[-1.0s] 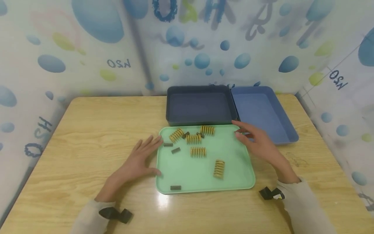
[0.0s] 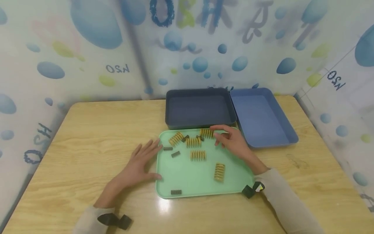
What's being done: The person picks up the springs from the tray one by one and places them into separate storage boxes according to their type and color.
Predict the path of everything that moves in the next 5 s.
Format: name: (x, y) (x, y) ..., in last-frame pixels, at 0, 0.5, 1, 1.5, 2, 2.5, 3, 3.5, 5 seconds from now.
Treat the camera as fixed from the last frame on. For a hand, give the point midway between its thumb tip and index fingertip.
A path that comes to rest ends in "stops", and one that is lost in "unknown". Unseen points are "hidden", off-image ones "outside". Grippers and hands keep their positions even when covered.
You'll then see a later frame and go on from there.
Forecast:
large yellow spring: (207, 133) (207, 133) (207, 135) (209, 136) (209, 137) (210, 139) (211, 138) (209, 132) (189, 105)
right hand: (209, 132) (207, 137) (208, 136) (209, 136) (208, 138) (209, 140) (209, 139) (208, 134) (188, 106)

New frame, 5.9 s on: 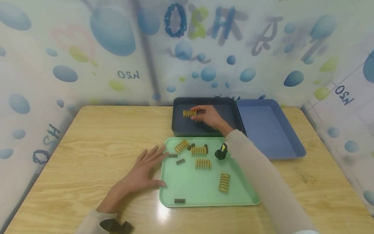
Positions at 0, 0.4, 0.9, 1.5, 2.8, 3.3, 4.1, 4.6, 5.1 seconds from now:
large yellow spring: (190, 113) (188, 114) (188, 115) (188, 114) (188, 110) (188, 105) stops
right hand: (188, 114) (187, 115) (185, 115) (186, 114) (190, 109) (193, 108) (207, 132) (217, 151) (218, 168)

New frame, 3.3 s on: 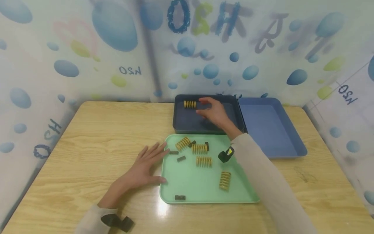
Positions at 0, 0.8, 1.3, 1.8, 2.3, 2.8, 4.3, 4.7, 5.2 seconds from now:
large yellow spring: (225, 181) (225, 181) (225, 181) (225, 181) (229, 184) (227, 183) (221, 165) (220, 151) (218, 132)
right hand: (195, 106) (209, 130) (218, 149) (219, 166) (224, 179) (225, 181) (219, 166) (219, 151) (216, 132)

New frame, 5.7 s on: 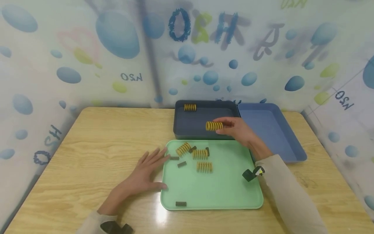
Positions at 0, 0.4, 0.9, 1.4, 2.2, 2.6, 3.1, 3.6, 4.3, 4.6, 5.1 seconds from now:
large yellow spring: (214, 125) (211, 120) (210, 115) (206, 113) (203, 113) (202, 111) (202, 107) stops
right hand: (212, 126) (209, 121) (207, 115) (203, 113) (200, 113) (200, 111) (202, 108) (204, 109) (207, 133) (206, 145) (206, 150)

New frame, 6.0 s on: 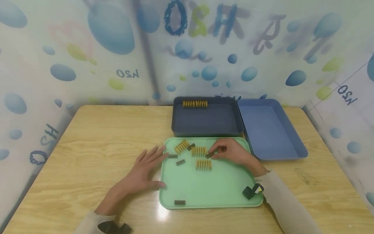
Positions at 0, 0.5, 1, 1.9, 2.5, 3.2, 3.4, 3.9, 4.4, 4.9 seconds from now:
small dark brown spring: (210, 155) (210, 154) (210, 154) (216, 148) (240, 123) (250, 110) (251, 107) (249, 109) (246, 112) (246, 111)
right hand: (208, 155) (207, 154) (207, 155) (215, 148) (237, 125) (248, 110) (249, 108) (246, 111) (244, 114) (246, 110)

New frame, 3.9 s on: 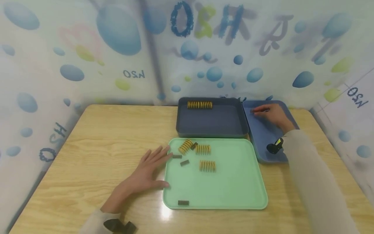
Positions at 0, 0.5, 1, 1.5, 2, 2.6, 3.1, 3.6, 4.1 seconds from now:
right hand: (252, 112) (250, 115) (251, 111) (255, 107) (239, 125) (206, 154) (191, 173) (182, 192) (180, 201)

